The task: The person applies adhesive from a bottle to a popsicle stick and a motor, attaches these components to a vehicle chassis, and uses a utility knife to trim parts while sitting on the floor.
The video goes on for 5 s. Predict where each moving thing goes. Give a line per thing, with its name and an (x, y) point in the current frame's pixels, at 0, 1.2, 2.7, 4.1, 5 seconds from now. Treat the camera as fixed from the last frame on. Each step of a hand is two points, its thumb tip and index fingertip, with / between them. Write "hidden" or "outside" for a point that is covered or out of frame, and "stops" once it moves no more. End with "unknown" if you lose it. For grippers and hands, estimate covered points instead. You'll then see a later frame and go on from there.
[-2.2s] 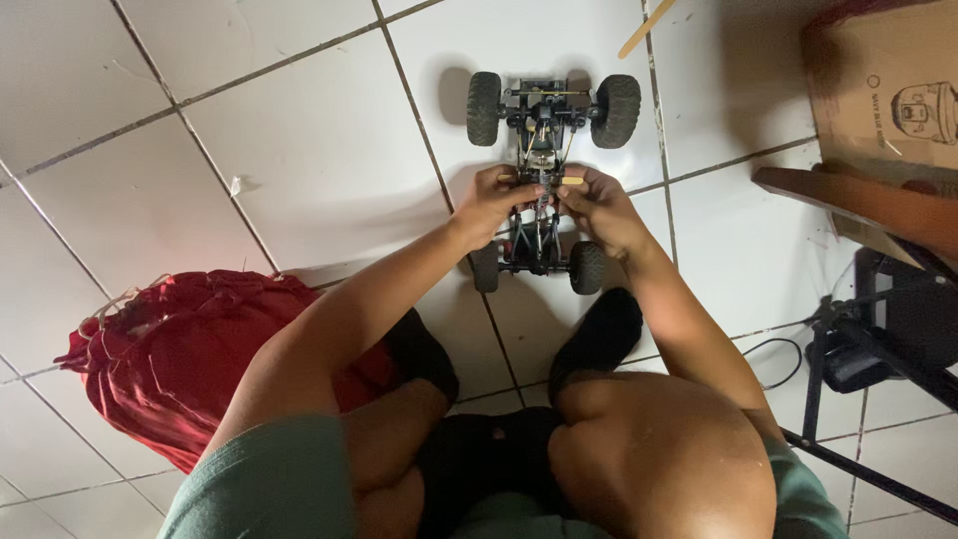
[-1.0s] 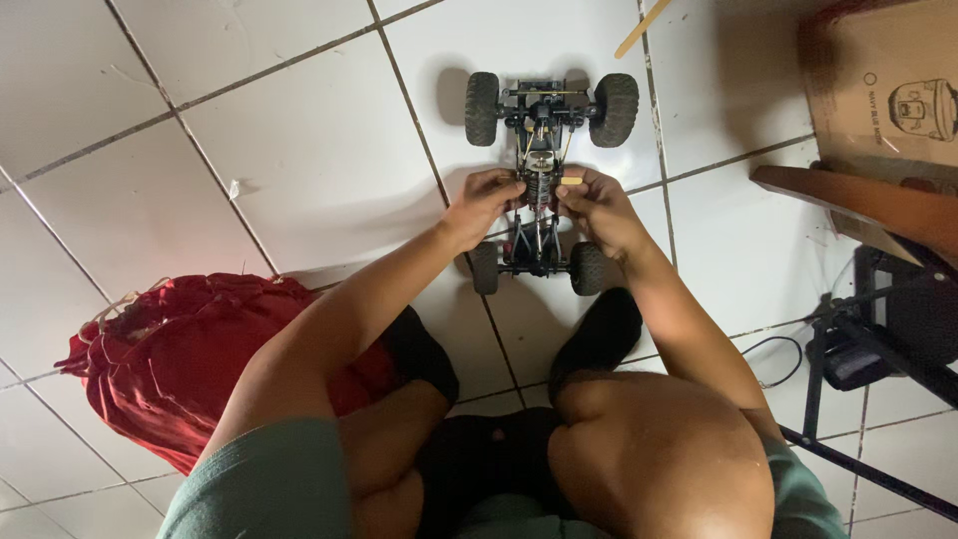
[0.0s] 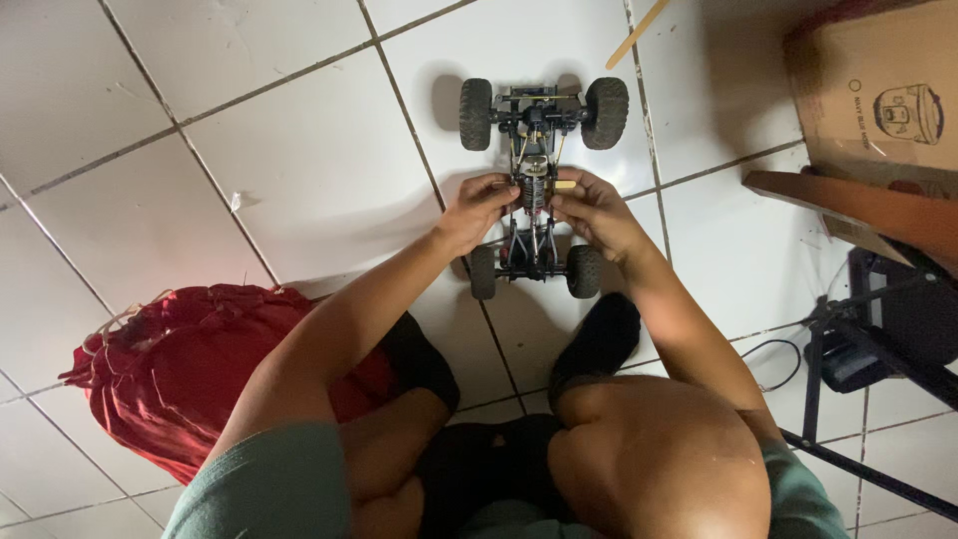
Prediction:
left hand: (515, 189)/(522, 188) (515, 202)/(519, 201) (516, 225)/(516, 213) stops
right hand: (557, 200)/(550, 176) (539, 207)/(527, 188) (541, 208)/(534, 193) stops

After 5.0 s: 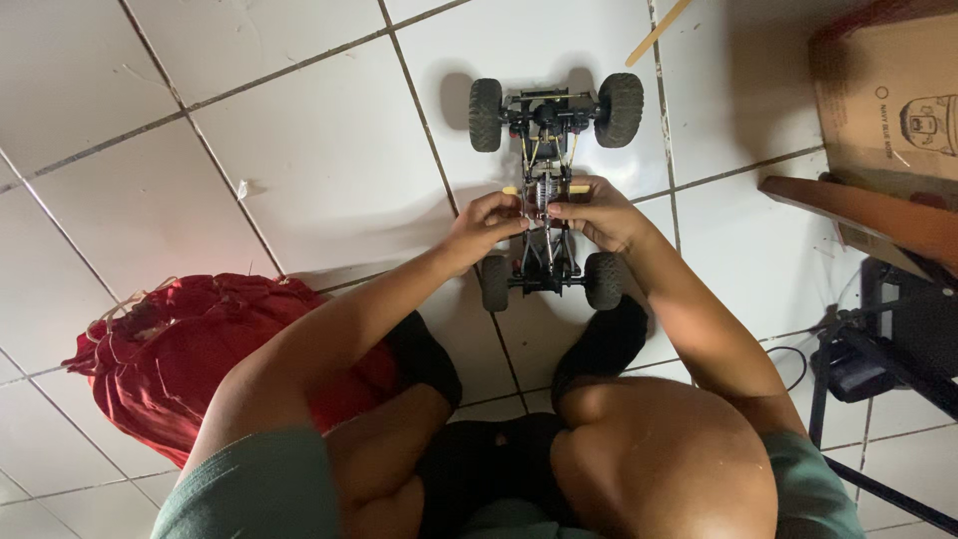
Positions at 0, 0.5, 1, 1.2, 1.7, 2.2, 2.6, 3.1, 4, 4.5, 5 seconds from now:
four-wheeled RC car chassis with popsicle stick: (545, 189) (545, 191) (548, 191) (557, 190) (552, 185) (608, 282) (763, 243) outside outside outside hidden
left hand: (526, 224)/(528, 211) (526, 224)/(529, 212) (528, 226)/(528, 213) (537, 224)/(541, 209) (526, 217)/(533, 204) (552, 329)/(568, 297) (680, 280)/(711, 241) outside unknown
right hand: (552, 210)/(543, 190) (552, 217)/(540, 195) (559, 234)/(545, 202) (568, 234)/(553, 203) (562, 228)/(546, 193) (614, 380)/(590, 303) (721, 356)/(722, 253) outside outside unknown

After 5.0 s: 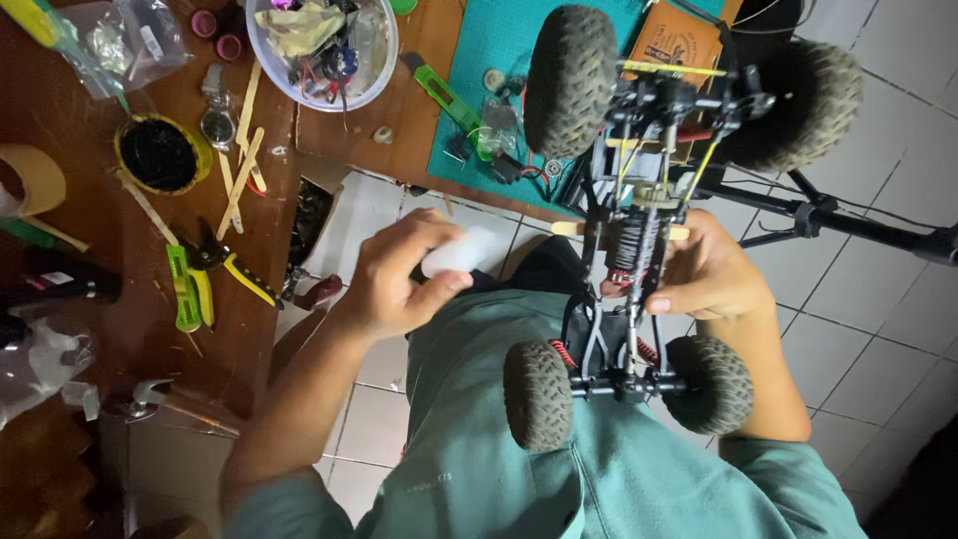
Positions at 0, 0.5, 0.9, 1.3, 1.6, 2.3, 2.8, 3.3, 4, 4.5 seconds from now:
four-wheeled RC car chassis with popsicle stick: (633, 237) (658, 253) (622, 231) (604, 226) (621, 222) (636, 207) (612, 250) (580, 409) (592, 483) (588, 495)
small white glue bottle: (461, 253) (475, 210) (365, 179) (333, 148) (346, 141) (355, 134) (355, 134) hidden hidden hidden
lime green and yellow utility knife: (183, 287) (183, 287) (183, 287) (183, 287) (183, 287) (183, 287) (173, 262) (485, 392) (545, 505) (538, 511)
left hand: (464, 261)/(454, 236) (475, 247)/(481, 216) (388, 187)/(375, 173) (350, 155)/(333, 147) (354, 147)/(336, 139) (235, 266)/(227, 266) (174, 299)/(177, 304) (478, 429)/(478, 411) outside/(526, 532) outside/(513, 538)
right hand: (652, 310)/(623, 247) (685, 337)/(654, 276) (638, 308)/(610, 233) (616, 297)/(597, 239) (626, 291)/(610, 237) (641, 263)/(639, 237) (619, 295)/(618, 257) (592, 449)/(572, 401) (607, 523)/(588, 482) (602, 536)/(586, 497)

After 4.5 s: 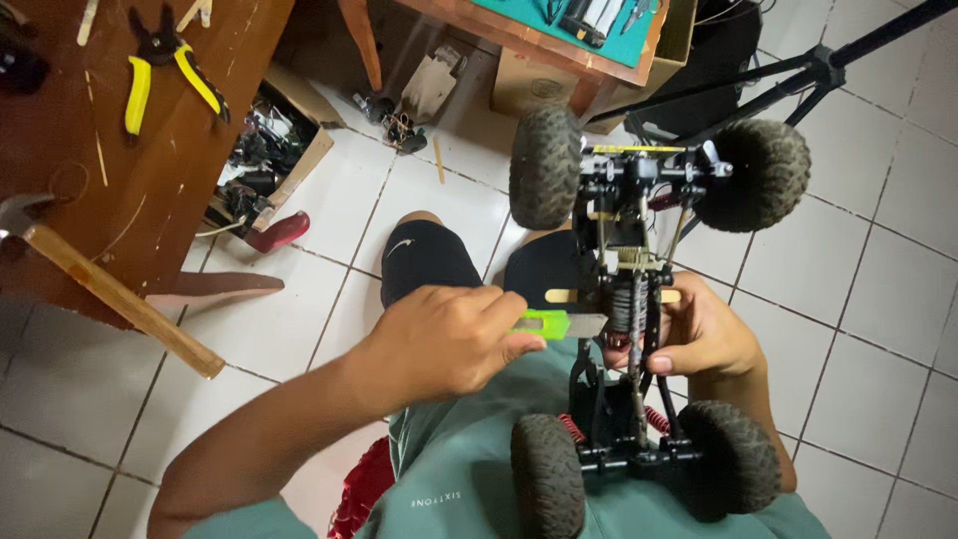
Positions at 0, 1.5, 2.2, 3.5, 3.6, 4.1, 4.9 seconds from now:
four-wheeled RC car chassis with popsicle stick: (627, 302) (606, 305) (593, 303) (581, 300) (581, 305) (581, 301) (572, 299)
lime green and yellow utility knife: (545, 323) (524, 312) (502, 325) (481, 292) (459, 278) (528, 271) (512, 272)
left hand: (539, 347)/(500, 328) (521, 336)/(473, 321) (495, 338)/(462, 317) (481, 307)/(454, 288) (483, 301)/(465, 281) (529, 287)/(523, 274) (515, 293)/(515, 270)
right hand: (659, 368)/(623, 319) (627, 368)/(591, 310) (617, 358)/(582, 306) (610, 352)/(579, 295) (609, 353)/(573, 302) (602, 352)/(573, 307) (595, 348)/(570, 293)

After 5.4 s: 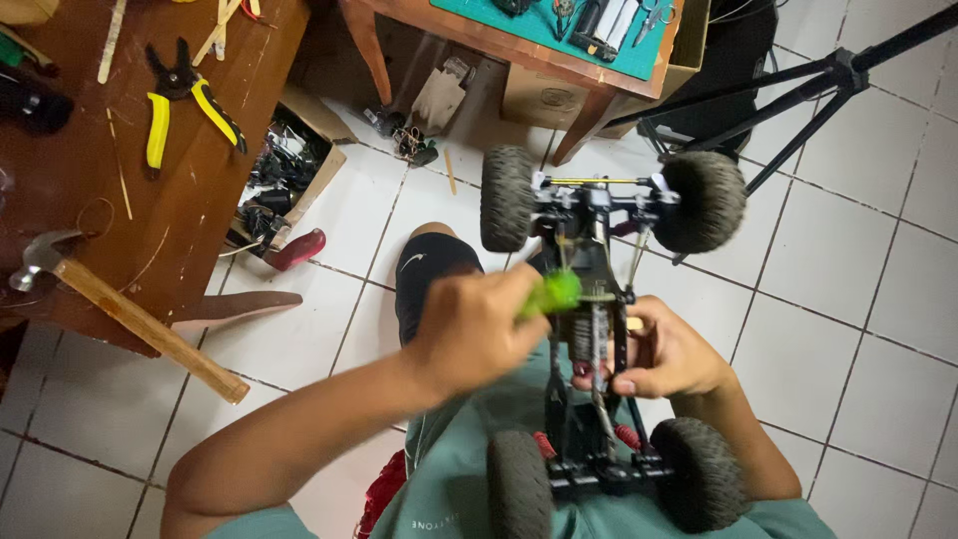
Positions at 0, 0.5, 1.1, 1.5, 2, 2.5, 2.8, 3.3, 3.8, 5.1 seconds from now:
four-wheeled RC car chassis with popsicle stick: (591, 329) (613, 314) (601, 247) (611, 238) (594, 197) (623, 11) outside outside outside outside
lime green and yellow utility knife: (551, 293) (407, 265) (302, 272) (388, 229) (479, 206) (513, 74) outside outside stops
left hand: (541, 315)/(533, 294) (433, 252)/(433, 247) (340, 271)/(336, 258) (455, 218)/(452, 207) (541, 192)/(536, 179) (592, 12)/outside outside outside outside outside
right hand: (618, 386)/(582, 327) (634, 366)/(605, 309) (602, 278)/(590, 258) (607, 273)/(595, 245) (606, 236)/(594, 205) (640, 58)/(618, 19) outside outside outside outside

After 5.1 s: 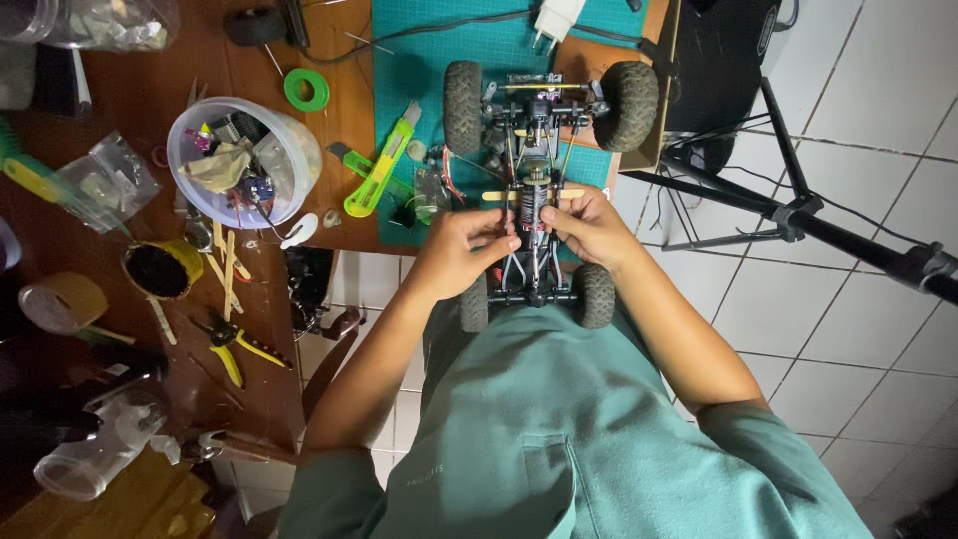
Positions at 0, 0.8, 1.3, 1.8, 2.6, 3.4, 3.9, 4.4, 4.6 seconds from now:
four-wheeled RC car chassis with popsicle stick: (534, 201) (532, 207) (529, 205) (531, 214) (527, 221) (522, 213) (518, 208) (520, 207) (528, 194)
left hand: (516, 242)/(515, 227) (513, 250)/(512, 235) (511, 246)/(510, 233) (507, 236)/(509, 224) (497, 238)/(499, 223) (482, 227)/(487, 216) (443, 236)/(445, 221) (417, 253)/(418, 238) (361, 282)/(358, 268)
right hand: (546, 213)/(537, 205) (542, 220)/(530, 204) (545, 214)/(533, 207) (547, 226)/(537, 217) (549, 250)/(530, 219) (541, 239)/(523, 214) (539, 235)/(520, 211) (547, 235)/(532, 214) (562, 223)/(553, 203)

